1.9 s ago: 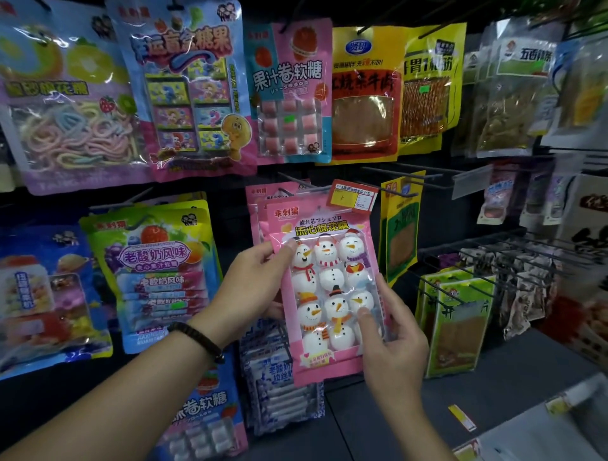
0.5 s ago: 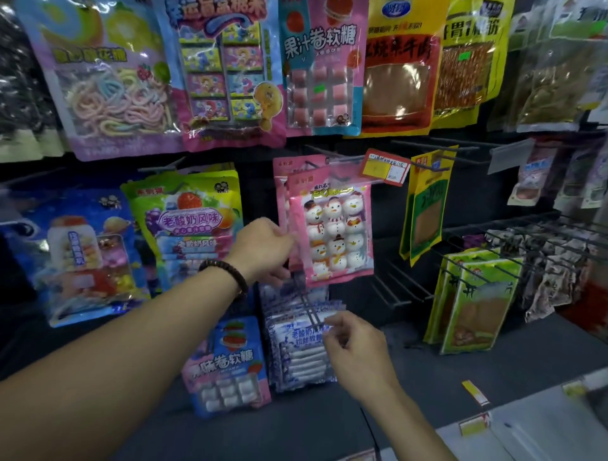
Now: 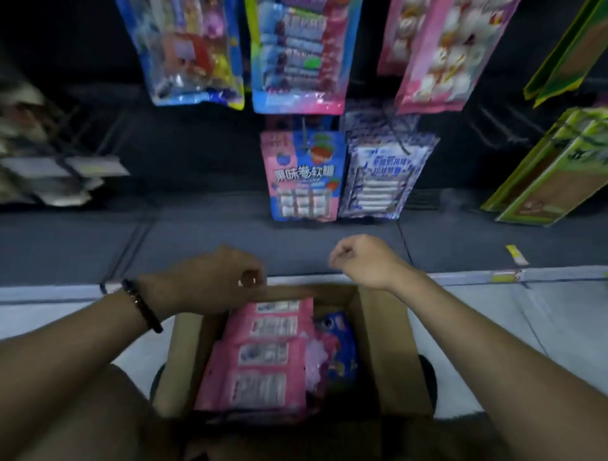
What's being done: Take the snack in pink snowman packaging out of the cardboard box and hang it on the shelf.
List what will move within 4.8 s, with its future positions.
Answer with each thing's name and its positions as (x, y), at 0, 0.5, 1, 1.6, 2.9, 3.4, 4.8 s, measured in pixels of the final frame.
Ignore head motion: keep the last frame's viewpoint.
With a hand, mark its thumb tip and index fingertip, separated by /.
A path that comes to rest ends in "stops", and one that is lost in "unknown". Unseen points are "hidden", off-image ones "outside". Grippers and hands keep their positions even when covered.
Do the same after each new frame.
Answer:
pink snowman marshmallow pack: (255, 376) (237, 379) (225, 373) (239, 260) (418, 95) (508, 54) (487, 45)
left hand: (271, 288)/(254, 292) (237, 333)/(226, 333) (222, 321)/(208, 328) (223, 232)/(248, 262) (377, 37)/(385, 40) outside outside
right hand: (335, 262)/(334, 269) (274, 355)/(284, 359) (252, 365)/(266, 355) (305, 290)/(288, 270) (450, 115)/(490, 37) (539, 78)/(605, 15) (452, 109)/(457, 86)

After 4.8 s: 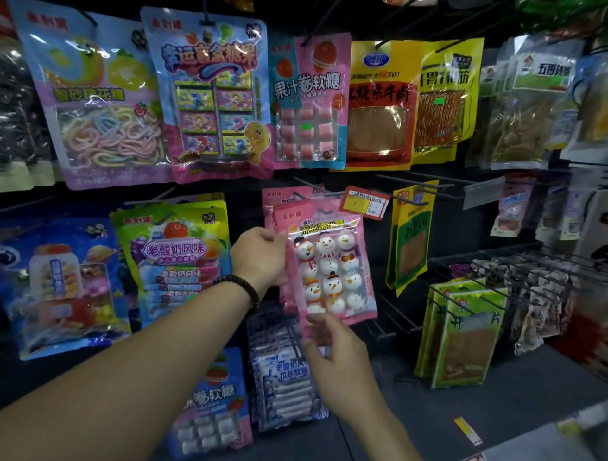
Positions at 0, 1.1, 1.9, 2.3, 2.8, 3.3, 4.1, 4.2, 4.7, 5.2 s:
pink snowman marshmallow pack: (331, 271) (325, 260) (325, 260) (325, 260) (325, 260) (325, 260) hidden hidden hidden hidden
pink snowman marshmallow pack: hidden outside outside outside outside (249, 388) (337, 287) (335, 287) (327, 283) (334, 281)
left hand: (283, 231)/(283, 248) outside outside outside outside (200, 324)/(211, 339) (299, 229)/(300, 255) (295, 227)/(303, 249) (288, 223)/(294, 248) (291, 225)/(298, 247)
right hand: (306, 337)/(306, 316) outside outside outside outside (291, 386)/(301, 322) (328, 334)/(356, 283) (328, 331)/(357, 279) (325, 326)/(349, 277) (326, 329)/(348, 276)

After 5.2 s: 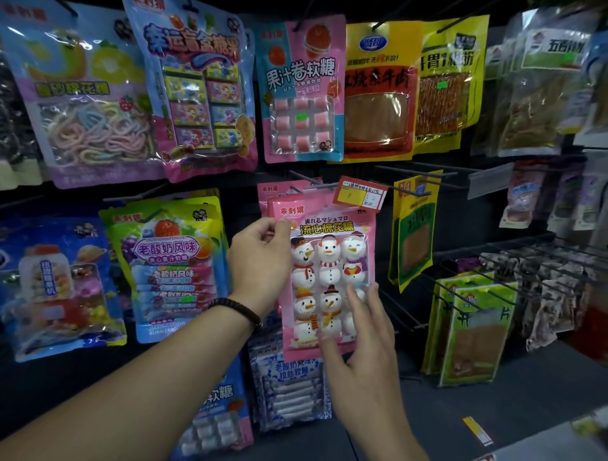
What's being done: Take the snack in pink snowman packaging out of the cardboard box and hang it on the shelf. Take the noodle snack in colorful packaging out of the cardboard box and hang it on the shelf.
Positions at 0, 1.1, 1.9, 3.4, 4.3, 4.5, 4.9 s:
pink snowman marshmallow pack: (328, 278) (322, 264) (294, 266) stops
left hand: (283, 219)/(291, 242) (276, 221)/(276, 238) outside outside outside/(51, 460) outside outside
right hand: (320, 328)/(343, 273) (294, 353)/(304, 313) outside outside outside/(165, 404) outside/(147, 341) outside/(7, 173)

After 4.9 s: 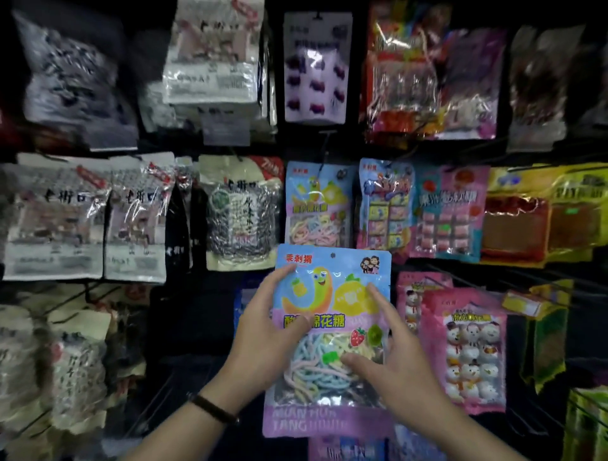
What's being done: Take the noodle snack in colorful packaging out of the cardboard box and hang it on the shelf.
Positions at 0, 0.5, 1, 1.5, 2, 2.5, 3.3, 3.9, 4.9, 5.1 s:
colorful noodle candy pack: (330, 340) (333, 228) (330, 219) (328, 222) (324, 214) (315, 289) stops
left hand: (309, 317)/(297, 264) (319, 228)/(311, 156) (312, 218)/(306, 147) (310, 222)/(303, 166) (317, 299)/(317, 284) outside outside outside outside outside
right hand: (339, 357)/(368, 283) (337, 224)/(364, 156) (330, 213)/(358, 149) (327, 212)/(355, 161) (337, 214)/(354, 192) (334, 450)/(329, 444) outside outside outside outside

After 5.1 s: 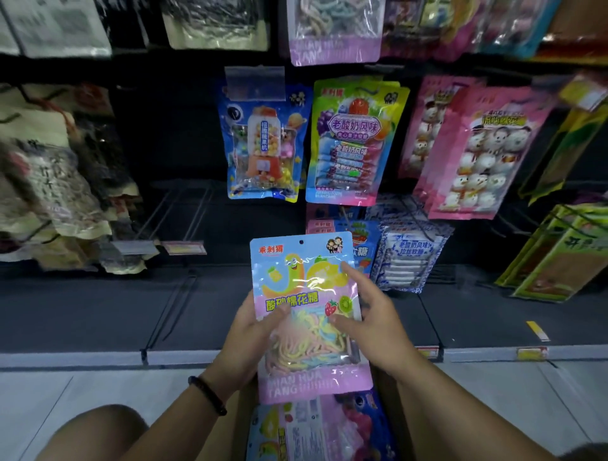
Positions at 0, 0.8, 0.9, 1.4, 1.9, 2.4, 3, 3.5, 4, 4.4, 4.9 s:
colorful noodle candy pack: (310, 317) (328, 119) (329, 79) outside (348, 9) (337, 0) outside stops
colorful noodle candy pack: (293, 432) hidden hidden hidden hidden hidden hidden (297, 428) (294, 426) (291, 411) (307, 343)
left hand: (285, 309)/(285, 292) (304, 63)/outside (308, 19)/outside outside outside outside (310, 264)/(313, 255) (281, 403)/(270, 399) (281, 398)/(268, 395) (276, 373)/(255, 388) (302, 311)/(312, 338)
right hand: (330, 317)/(339, 266) (362, 80)/outside (362, 28)/outside outside outside outside (333, 201)/(332, 194) (317, 433)/(330, 415) (303, 434)/(317, 434) (312, 409)/(309, 403) (339, 381)/(331, 371)

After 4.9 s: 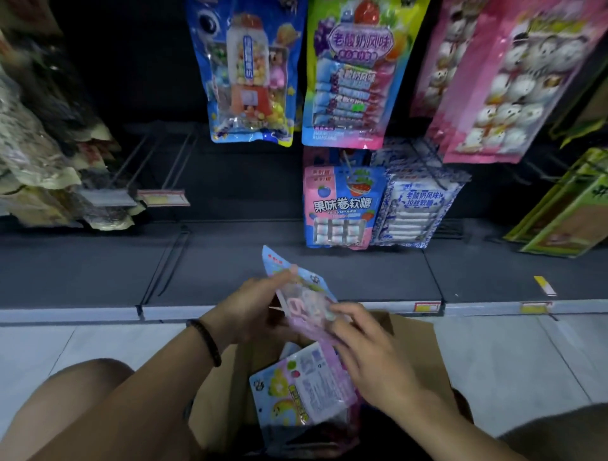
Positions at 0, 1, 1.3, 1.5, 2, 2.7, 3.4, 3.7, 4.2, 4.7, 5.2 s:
colorful noodle candy pack: (304, 299) (317, 246) (328, 175) (330, 95) outside outside outside outside hidden hidden hidden
colorful noodle candy pack: (300, 393) (300, 393) (300, 393) (300, 393) (300, 393) (300, 393) (300, 393) (300, 393) (299, 386) (294, 380) (293, 372)
left hand: (296, 267)/(308, 295) (298, 236)/(258, 159) (310, 133)/outside outside unknown
right hand: (336, 339)/(328, 329) (345, 257)/(379, 181) (364, 139)/outside (378, 2)/outside outside outside outside (344, 208)/(343, 212) (337, 374)/(335, 371) (313, 388)/(347, 361) (313, 380)/(312, 374)

